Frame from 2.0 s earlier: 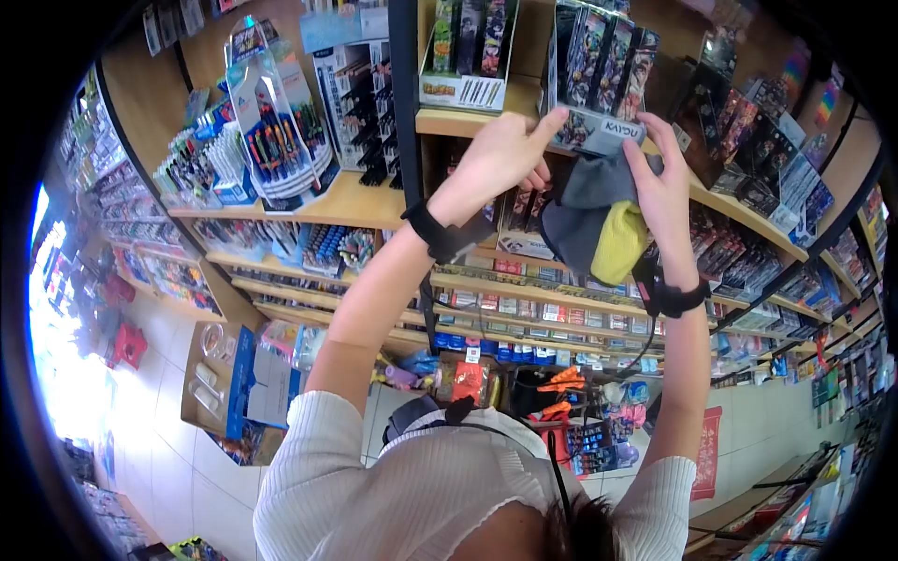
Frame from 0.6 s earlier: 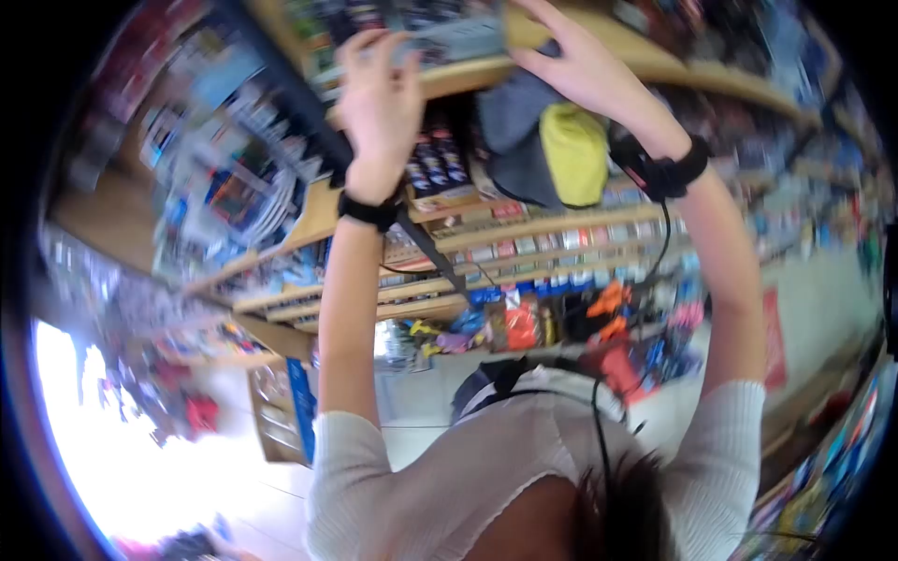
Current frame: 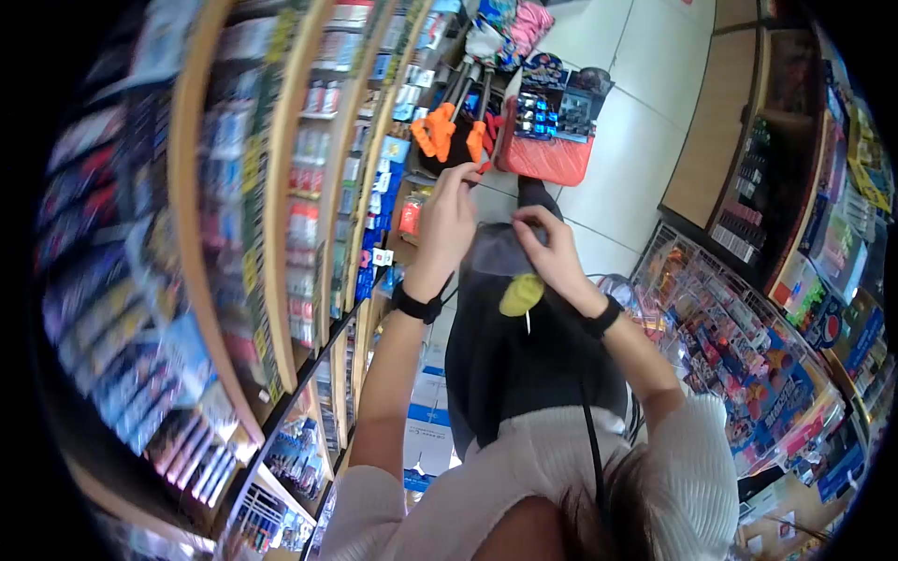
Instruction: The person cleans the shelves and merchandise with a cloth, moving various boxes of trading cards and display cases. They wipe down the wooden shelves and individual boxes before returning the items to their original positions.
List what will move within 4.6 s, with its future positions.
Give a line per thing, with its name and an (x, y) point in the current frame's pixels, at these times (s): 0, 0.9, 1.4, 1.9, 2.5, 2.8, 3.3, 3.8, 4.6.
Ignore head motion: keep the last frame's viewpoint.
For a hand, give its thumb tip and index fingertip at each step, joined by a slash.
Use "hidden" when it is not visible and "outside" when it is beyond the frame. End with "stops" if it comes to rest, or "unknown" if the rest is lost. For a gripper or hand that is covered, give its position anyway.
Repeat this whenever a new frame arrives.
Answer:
gray and yellow cloth: (505, 266) (555, 192) (552, 186) (532, 191) outside outside (167, 519) (162, 499) (181, 527)
blue display box with rainbow front: (535, 107) (533, 123) (522, 132) (487, 110) hidden hidden hidden hidden hidden
left hand: (465, 185)/(473, 167) (514, 127)/(511, 114) (502, 143)/(502, 133) (488, 154)/(470, 126) unknown
right hand: (518, 223)/(518, 215) (563, 178)/(565, 174) (558, 174)/(561, 161) (541, 170)/(549, 129) unknown

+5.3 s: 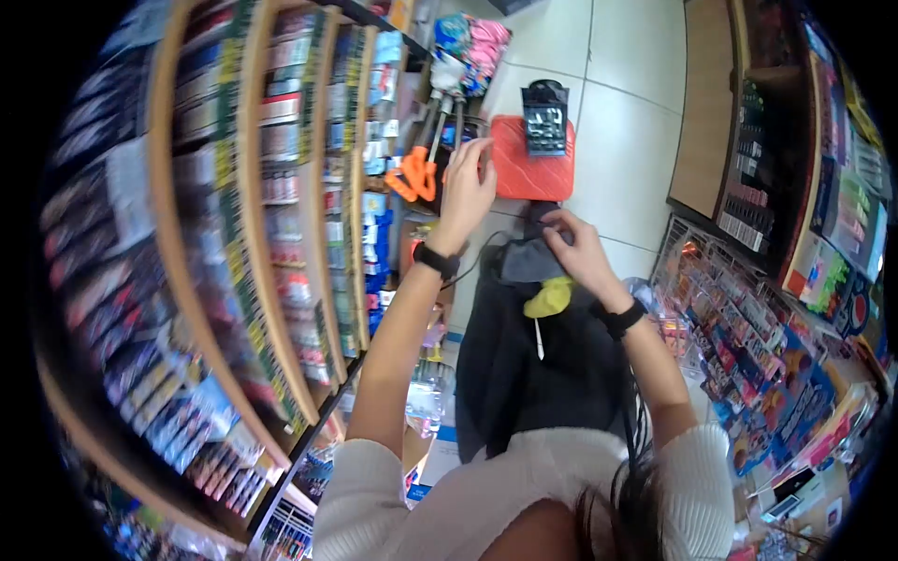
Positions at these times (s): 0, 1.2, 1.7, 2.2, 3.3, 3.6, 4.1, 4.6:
gray and yellow cloth: (536, 273) (577, 215) (523, 265) hidden (102, 486) hidden (233, 461) (254, 368)
teal display box with two anime men: (544, 123) (560, 160) (475, 218) (340, 312) (197, 476) (215, 505) (167, 451) (122, 347)
left hand: (491, 159)/(489, 138) (528, 183)/(514, 149) (464, 247)/(449, 219) (353, 366)/(293, 337) (280, 513)/(279, 499) (287, 530)/(278, 515) (258, 520)/(243, 488) (223, 460)/(207, 431)
right hand: (549, 228)/(546, 215) (577, 183)/(578, 175) (506, 223)/(506, 207) (388, 350)/(371, 322) unknown

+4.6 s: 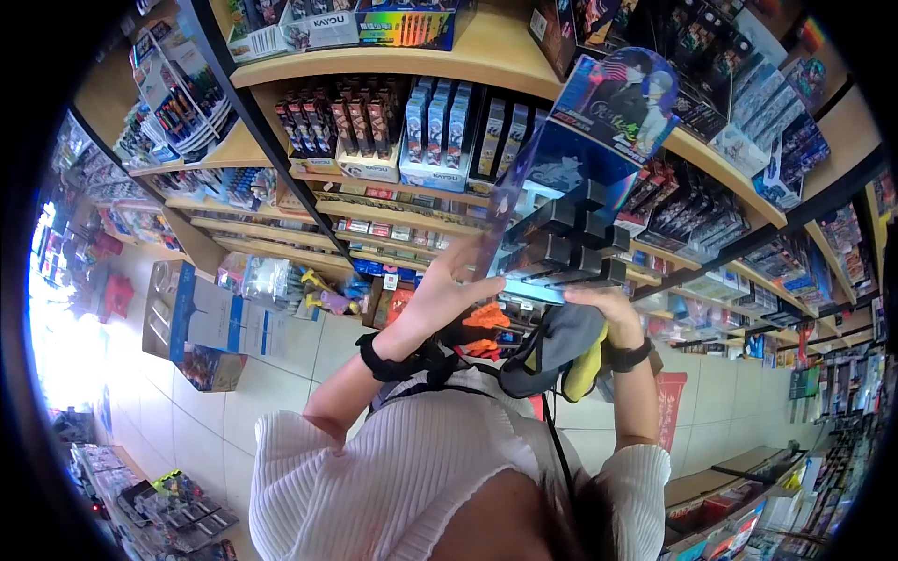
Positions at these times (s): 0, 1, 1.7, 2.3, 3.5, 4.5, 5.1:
gray and yellow cloth: (557, 351) (548, 368) (535, 363) (540, 359) (547, 347) (549, 348) (569, 335)
teal display box with two anime men: (572, 203) (610, 248) (592, 242) (594, 245) (599, 230) stops
left hand: (499, 280)/(482, 230) outside (350, 532)/(363, 503) (355, 547)/(372, 525) (111, 490)/(59, 342) unknown
right hand: (562, 296)/(564, 265) (586, 312)/(580, 304) (569, 311)/(562, 305) (571, 312)/(564, 307) (580, 297)/(584, 281) (583, 295)/(576, 296) (582, 299)/(580, 292)

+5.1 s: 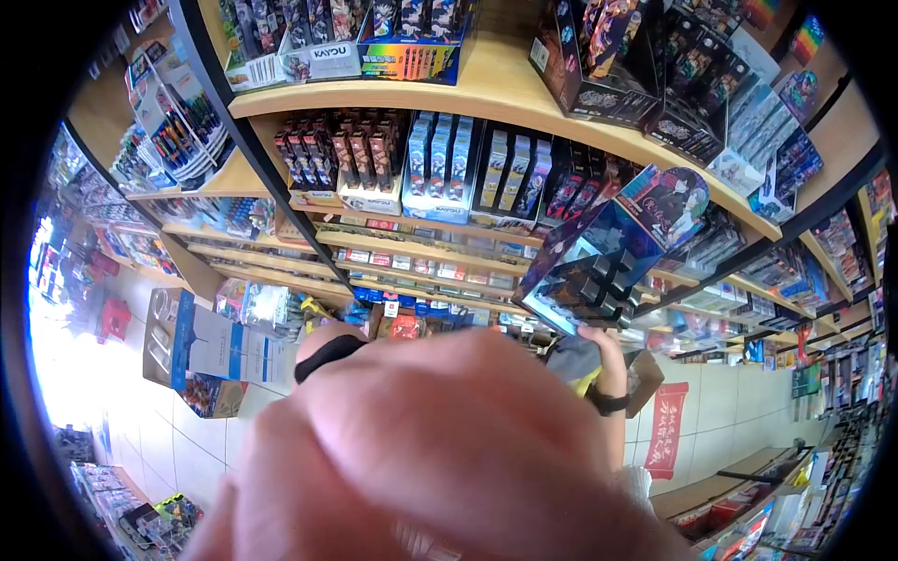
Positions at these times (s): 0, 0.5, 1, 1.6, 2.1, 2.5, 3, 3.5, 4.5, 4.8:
gray and yellow cloth: (575, 362) (544, 379) (549, 381) (550, 380) (537, 380) (525, 377) (485, 360) (583, 202) (600, 360) (633, 401)
teal display box with two anime men: (599, 259) (593, 266) (597, 267) (596, 263) (588, 265) (597, 253) (465, 174) (403, 171) (451, 139) (581, 76)
black and red display box with orange packs: (596, 59) (596, 59) (596, 59) (596, 59) (596, 59) (596, 59) (596, 59) (583, 32) (706, 113) (754, 226)
left hand: outside outside outside outside (241, 543)/(232, 531) (323, 329)/(281, 205) (417, 264)/(409, 220) (361, 272)/(363, 233) (359, 246)/(371, 209) (504, 112)/(502, 94)
right hand: (587, 326)/(584, 319) (580, 328)/(575, 325) (584, 329)/(581, 320) (581, 329)/(586, 306) (568, 336)/(579, 311) (555, 333)/(571, 310) (480, 282)/(511, 210) (608, 116)/(626, 73) (692, 235)/(729, 224) (717, 316)/(749, 314)

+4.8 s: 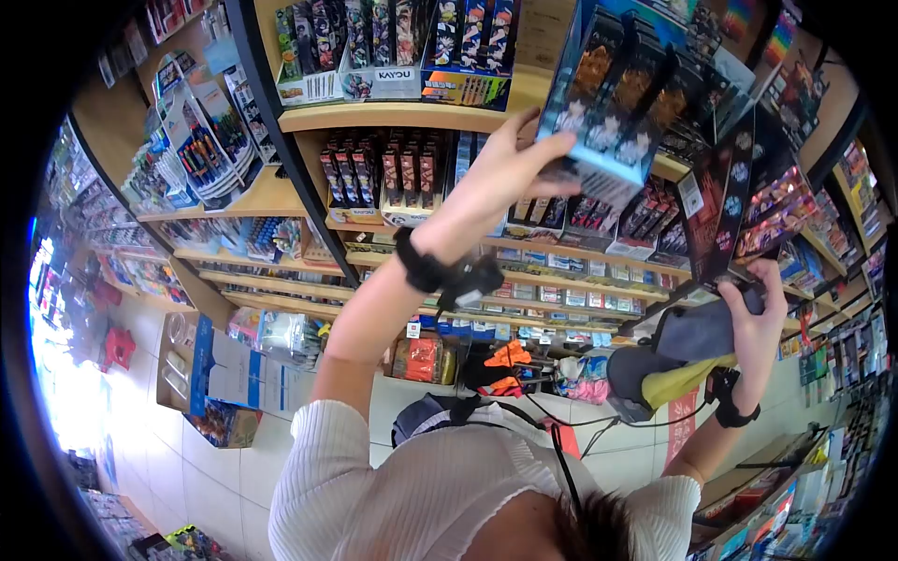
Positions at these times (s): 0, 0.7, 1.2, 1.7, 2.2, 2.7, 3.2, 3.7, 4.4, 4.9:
gray and yellow cloth: (673, 358) (675, 340) (674, 340) (674, 337) (659, 353) (523, 434) (479, 505) (533, 501) (529, 452) (532, 461)
teal display box with two anime men: (615, 105) (579, 70) (572, 48) (559, 39) (558, 59) stops
black and red display box with orange packs: (744, 203) (731, 210) (721, 215) (717, 209) (706, 236) (599, 339) (573, 503) (584, 501) (563, 454) (570, 452)
left hand: (569, 133)/(553, 119) (561, 104)/(511, 76) (602, 132)/(615, 103) (599, 122)/(596, 86) (593, 234)/(598, 211) (510, 325)/(511, 296) (525, 496)/(528, 482) (551, 493)/(552, 485) (540, 447)/(543, 441) (539, 454)/(543, 448)
right hand: (727, 278)/(751, 272) (705, 279)/(729, 269) (704, 283)/(723, 271) (701, 283)/(720, 270) (692, 311)/(713, 287) (564, 403)/(592, 397) (520, 504)/(534, 512) (546, 499)/(556, 506) (537, 452)/(544, 456) (540, 462)/(540, 464)

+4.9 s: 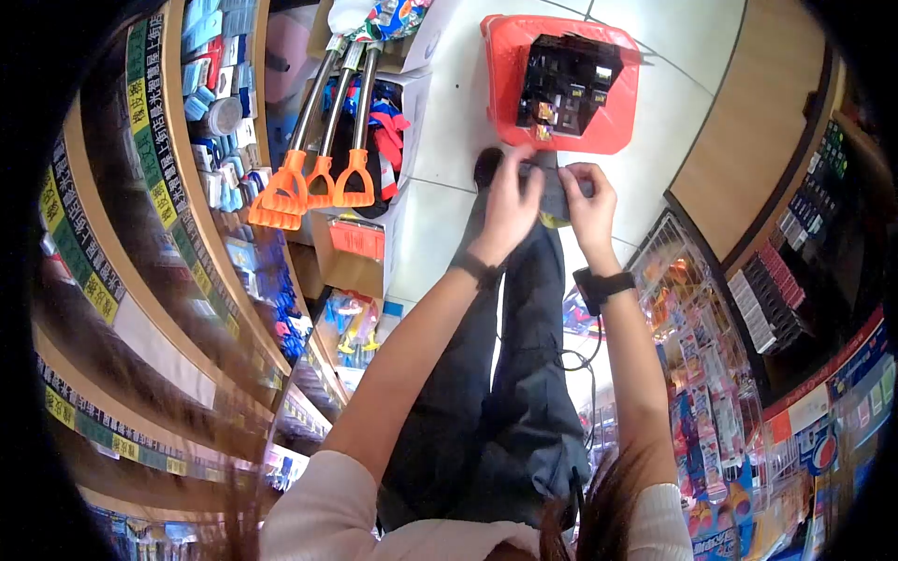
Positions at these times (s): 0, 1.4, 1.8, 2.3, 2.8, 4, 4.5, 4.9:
gray and yellow cloth: (550, 191) (455, 482) outside outside outside (515, 168) (535, 174) (543, 160)
black and red display box with orange packs: (565, 84) (565, 84) (565, 84) (565, 84) (565, 84) (565, 84) (553, 85) (542, 71)
black display box with dark packs: hidden hidden hidden hidden hidden (743, 91) (644, 80) (635, 70)
left hand: (539, 170)/(529, 144) (369, 493)/(343, 455) outside outside outside (518, 178)/(515, 123) (539, 155)/(519, 112) (539, 140)/(500, 92)
right hand: (564, 168)/(570, 164) (473, 489)/(504, 427) outside unknown

